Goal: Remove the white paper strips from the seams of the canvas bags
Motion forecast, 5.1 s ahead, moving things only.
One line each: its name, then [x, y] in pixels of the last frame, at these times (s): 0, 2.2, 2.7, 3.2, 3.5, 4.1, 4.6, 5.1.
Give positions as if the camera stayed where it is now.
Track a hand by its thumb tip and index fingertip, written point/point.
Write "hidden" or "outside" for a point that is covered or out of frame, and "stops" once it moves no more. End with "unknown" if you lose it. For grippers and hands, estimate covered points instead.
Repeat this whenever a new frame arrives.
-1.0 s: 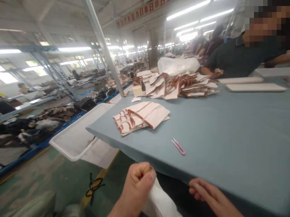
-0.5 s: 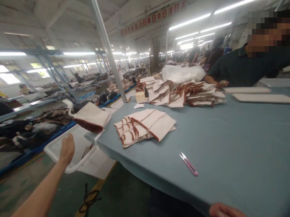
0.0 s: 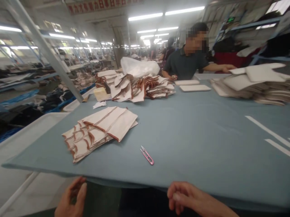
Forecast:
cream canvas bag with brown lining: [112, 121] outside outside outside outside outside outside outside
right hand: [172, 193]/[169, 200] outside outside outside outside outside outside outside

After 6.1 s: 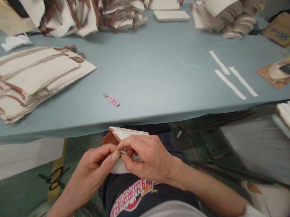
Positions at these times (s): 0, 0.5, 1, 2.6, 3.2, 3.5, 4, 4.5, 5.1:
cream canvas bag with brown lining: [123, 148] [123, 151] [125, 145] [143, 126] hidden hidden hidden [160, 119] [138, 158]
white strip: [220, 63] [220, 63] [220, 63] [220, 63] [224, 49] [212, 52] [189, 53] [169, 89] [154, 136]
left hand: [122, 152]/[121, 165] [117, 155]/[113, 170] [120, 145]/[125, 150] unknown
right hand: [124, 154]/[118, 153] [121, 161]/[120, 154] [121, 145]/[130, 147] [141, 141]/[143, 139] [227, 52]/[230, 51] [214, 51]/[219, 49] [181, 50]/[183, 48] [173, 65]/[168, 81] [137, 129]/[151, 145]

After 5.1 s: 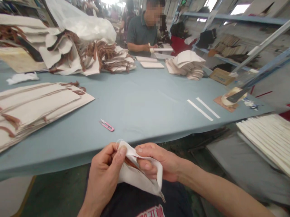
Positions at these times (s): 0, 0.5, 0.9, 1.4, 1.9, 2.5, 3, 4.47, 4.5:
cream canvas bag with brown lining: [135, 178] [137, 170] [134, 165] [142, 169] [119, 177] [124, 160] [125, 166] stops
white strip: [147, 158] [144, 144] [144, 143] [141, 135] [127, 153] [139, 150] [127, 149] [131, 150] [131, 150]
left hand: [129, 146]/[126, 159] [132, 145]/[129, 157] [128, 143]/[129, 161] [134, 158]/[129, 156] [116, 175]/[113, 188] [118, 149]/[122, 155] [120, 150]/[122, 165] [117, 152]/[117, 169] [117, 152]/[117, 169]
right hand: [134, 151]/[145, 165] [137, 149]/[134, 144] [135, 151]/[133, 146] [135, 139]/[133, 146] [127, 153]/[128, 162] [129, 154]/[129, 160] [128, 147]/[128, 154] [125, 148]/[126, 155] [125, 148]/[126, 155]

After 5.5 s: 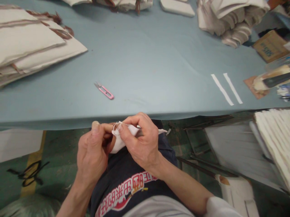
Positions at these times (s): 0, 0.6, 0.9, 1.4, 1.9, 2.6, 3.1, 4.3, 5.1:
cream canvas bag with brown lining: [119, 142] [123, 138] [120, 132] [120, 137] [114, 135] [140, 165] [121, 175] [136, 162] [143, 159]
white strip: [130, 130] [131, 130] [131, 137] [130, 138] [124, 144] [137, 180] [126, 192] [130, 194] [135, 194]
right hand: [121, 122]/[122, 131] [123, 125]/[124, 131] [122, 131]/[124, 139] [120, 135]/[126, 140] [123, 135]/[123, 137] [118, 157]/[125, 131] [96, 171]/[112, 140] [113, 177]/[140, 143] [124, 165]/[134, 152]

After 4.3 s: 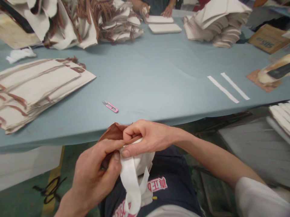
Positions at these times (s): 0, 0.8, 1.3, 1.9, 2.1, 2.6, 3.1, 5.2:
cream canvas bag with brown lining: [136, 162] [141, 159] [130, 150] [132, 148] [131, 149] [118, 155] [123, 167] [117, 169]
white strip: [131, 186] [135, 186] [135, 188] [136, 188] [137, 192] [133, 212] [122, 207] [95, 193]
left hand: [116, 149]/[126, 146] [118, 158]/[127, 154] unknown
right hand: [117, 170]/[138, 146] [121, 156]/[134, 153] [133, 158]/[140, 163] [133, 158]/[141, 156] [140, 159]/[141, 163] [134, 186]/[134, 192] [114, 165]/[127, 164] [143, 132]/[142, 132]

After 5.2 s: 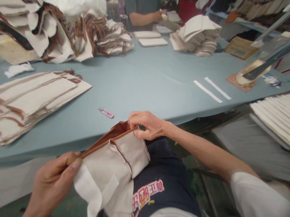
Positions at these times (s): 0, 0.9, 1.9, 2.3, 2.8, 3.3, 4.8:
cream canvas bag with brown lining: [113, 169] [136, 168] [125, 166] [125, 170] [124, 170] [122, 170] [120, 164]
left hand: [74, 156]/[65, 180] [114, 145]/[114, 153] [118, 145]/[117, 155] [115, 149]/[111, 161] [110, 146]/[110, 158] [110, 147]/[114, 149] unknown
right hand: [136, 134]/[136, 133] [138, 134]/[146, 132] [121, 136]/[123, 140] [122, 139]/[122, 143] [121, 143]/[117, 146] [120, 148]/[122, 147] [121, 150]/[124, 154]

